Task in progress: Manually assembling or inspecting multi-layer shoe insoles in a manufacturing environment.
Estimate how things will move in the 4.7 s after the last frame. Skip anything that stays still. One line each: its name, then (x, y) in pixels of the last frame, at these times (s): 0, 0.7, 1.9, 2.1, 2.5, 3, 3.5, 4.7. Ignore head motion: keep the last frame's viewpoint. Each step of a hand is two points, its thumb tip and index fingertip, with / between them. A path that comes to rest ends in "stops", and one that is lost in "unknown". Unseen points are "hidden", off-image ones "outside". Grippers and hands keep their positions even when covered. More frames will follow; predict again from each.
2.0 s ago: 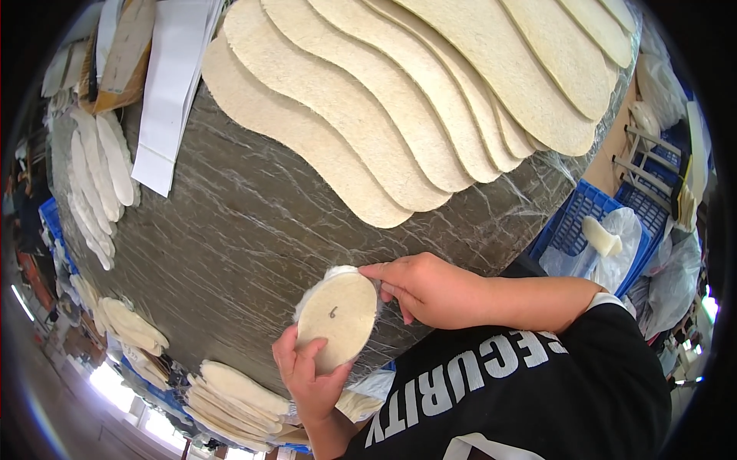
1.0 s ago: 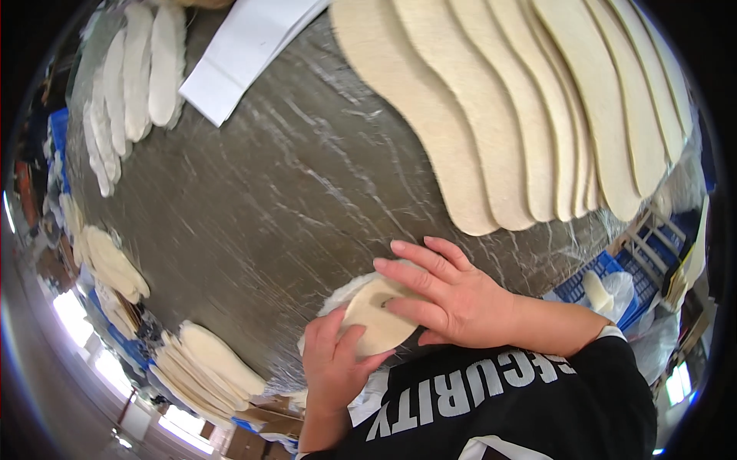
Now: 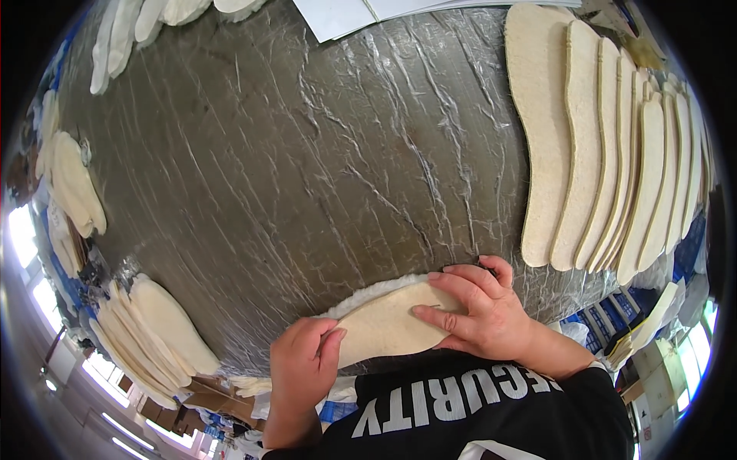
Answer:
beige felt insole: (391, 323) (392, 308) (379, 315) (380, 322) (379, 316) stops
white fleece insole: (371, 292) (366, 285) (339, 286) (342, 296) (333, 290) (328, 294) (335, 290) (344, 296)
left hand: (340, 333)/(332, 328) (328, 339)/(314, 324) (324, 302)/(330, 300) (325, 302)/(329, 304) (323, 319)/(327, 322) (326, 325)/(328, 328) (328, 329)/(331, 332) (330, 328)/(316, 324)
right hand: (444, 347)/(418, 313) (426, 336)/(404, 300) (382, 342)/(341, 319) (386, 343)/(342, 318) (387, 334)/(330, 306) unknown

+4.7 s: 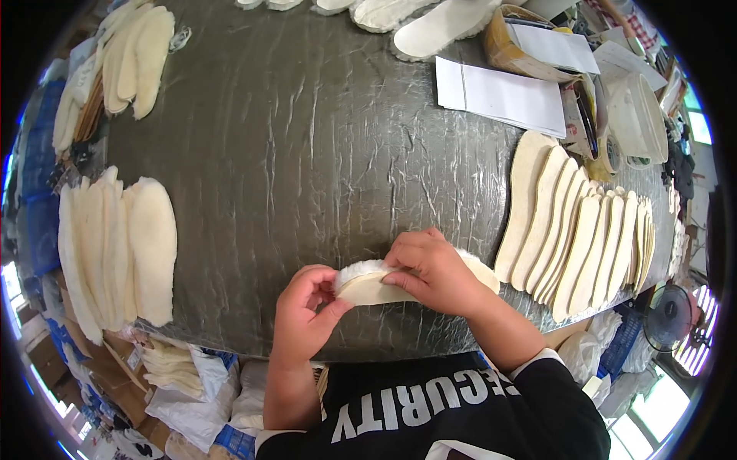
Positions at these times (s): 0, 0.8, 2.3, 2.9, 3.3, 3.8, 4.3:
beige felt insole: (397, 287) (434, 323) (379, 318) hidden hidden hidden hidden
white fleece insole: (374, 267) (437, 347) (392, 344) (406, 301) (401, 290) (382, 296) (166, 246)
left hand: (348, 294)/(338, 286) (385, 333)/(378, 303) (332, 324)/(321, 315) (358, 301)/(350, 274) (396, 315)/(394, 266) (314, 305)/(304, 292) (281, 240)/(276, 228)
right hand: (388, 283)/(387, 268) (394, 274)/(383, 291) (415, 348)/(411, 312) (398, 304)/(402, 273) (396, 311)/(404, 261) (447, 295)/(465, 262) (517, 278)/(535, 266)

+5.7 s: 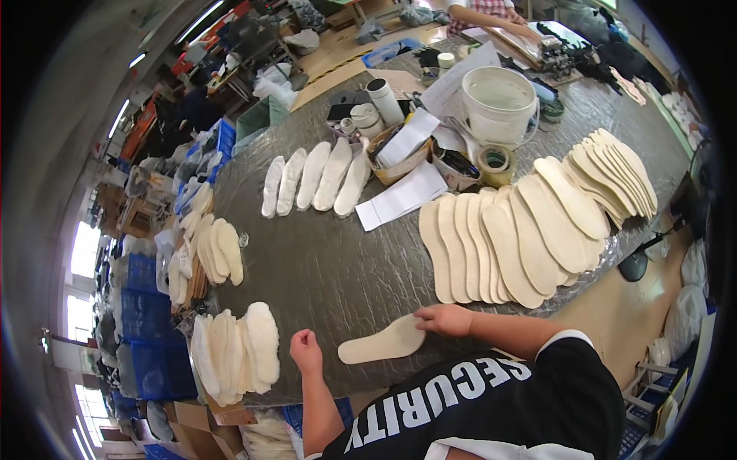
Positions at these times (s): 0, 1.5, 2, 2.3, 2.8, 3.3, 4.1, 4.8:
beige felt insole: (383, 343) (392, 360) (348, 327) (349, 313) (350, 314) (351, 314) (353, 314) (355, 302)
white fleece insole: (354, 182) (346, 316) (350, 283) (358, 272) (369, 278) (372, 281) (372, 286) (342, 275)
left hand: (310, 333)/(306, 331) (352, 366)/(337, 355) (349, 365)/(334, 345) (346, 347)/(329, 317) (344, 346)/(328, 313) (345, 346)/(328, 313) (350, 347)/(331, 313) (359, 346)/(336, 313)
right hand: (432, 327)/(413, 326) (419, 335)/(417, 333) (395, 309)/(382, 287) (389, 305)/(376, 289) (388, 305)/(374, 297) (388, 304)/(372, 298) (386, 303)/(370, 296) (379, 319)/(372, 286)

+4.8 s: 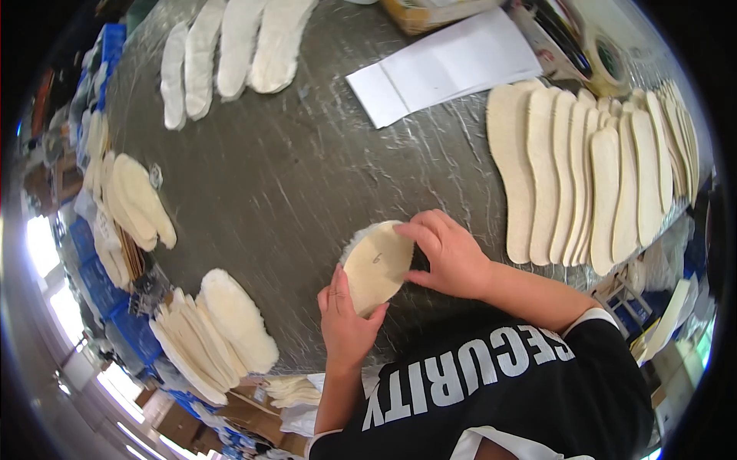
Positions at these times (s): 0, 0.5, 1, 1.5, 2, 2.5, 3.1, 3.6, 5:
beige felt insole: (377, 267) (378, 285) (383, 285) (390, 281) (384, 277) (375, 280) (380, 276) (377, 271) (380, 278)
white fleece insole: (355, 242) (361, 260) (366, 265) (369, 276) (350, 276) (350, 262) (348, 265) (341, 255) (346, 261)
left hand: (380, 307)/(339, 270) (377, 314)/(336, 288) (353, 306)/(351, 305) (357, 301)/(354, 299) (342, 313)/(334, 309) (344, 275)/(347, 268) (337, 270)/(341, 267) (342, 279)/(346, 271) (353, 293)/(355, 288)
right hand: (413, 278)/(398, 228) (424, 296)/(378, 259) (430, 293)/(383, 260) (420, 310)/(369, 288) (399, 311)/(363, 282) (362, 273)/(364, 272) (356, 256)/(355, 258) (356, 252)/(364, 253) (364, 262)/(372, 256)

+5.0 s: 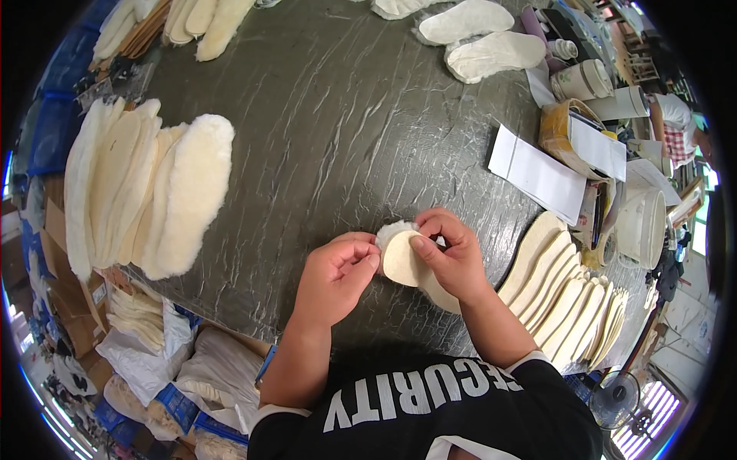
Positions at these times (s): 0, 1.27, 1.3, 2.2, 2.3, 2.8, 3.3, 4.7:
beige felt insole: (415, 266) (511, 312) (524, 315) (516, 414) (510, 406) (495, 387) (505, 397) (522, 400)
white fleece insole: (394, 230) (525, 297) (538, 302) (537, 409) (529, 401) (506, 384) (514, 394) (533, 395)
left hand: (374, 262)/(378, 258) (514, 306)/(524, 261) (540, 317)/(548, 264) (562, 401)/(566, 385) (561, 402)/(566, 385) (554, 384)/(551, 359) (565, 393)/(554, 385) (572, 396)/(583, 372)
right hand: (411, 242)/(420, 243) (501, 343)/(515, 312) (509, 343)/(523, 313) (530, 426)/(534, 413) (527, 419)/(531, 408) outside (449, 454)/(459, 453) (508, 433)/(513, 432)

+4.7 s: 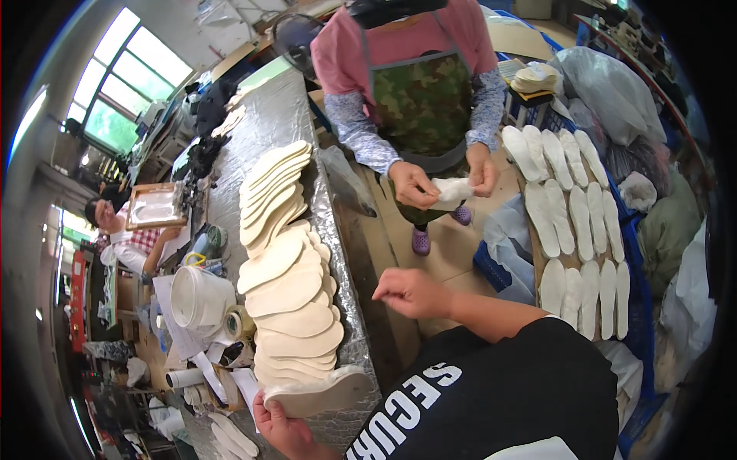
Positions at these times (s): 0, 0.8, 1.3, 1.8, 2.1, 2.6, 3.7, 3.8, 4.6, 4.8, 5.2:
beige felt insole: (318, 397) (301, 399) (305, 399) (301, 397) (305, 402) (295, 397) (302, 393) (303, 393) (306, 393) (306, 391) hidden
white fleece insole: (311, 384) (280, 391) (275, 393) (268, 390) (298, 396) (287, 390) (286, 381) (286, 381) (291, 385) (291, 381) (309, 398)
left hand: (267, 403)/(258, 390) (266, 409)/(263, 396) (266, 409)/(256, 396) (276, 400)/(251, 388) (257, 402)/(247, 391) (242, 407)/(241, 389) (284, 392)/(265, 377) (286, 391)/(265, 377) (284, 393)/(266, 382) (299, 388)/(273, 378) (286, 399)/(280, 383)
right hand: (386, 298)/(379, 296) (286, 384)/(286, 389) (275, 394)/(283, 396) (272, 390)/(280, 393) (268, 378)/(273, 386) (305, 407)/(294, 390) (289, 381)/(301, 386) (289, 382)/(301, 387) (298, 393)/(312, 391) (297, 386)/(310, 387) (302, 391)/(304, 392)

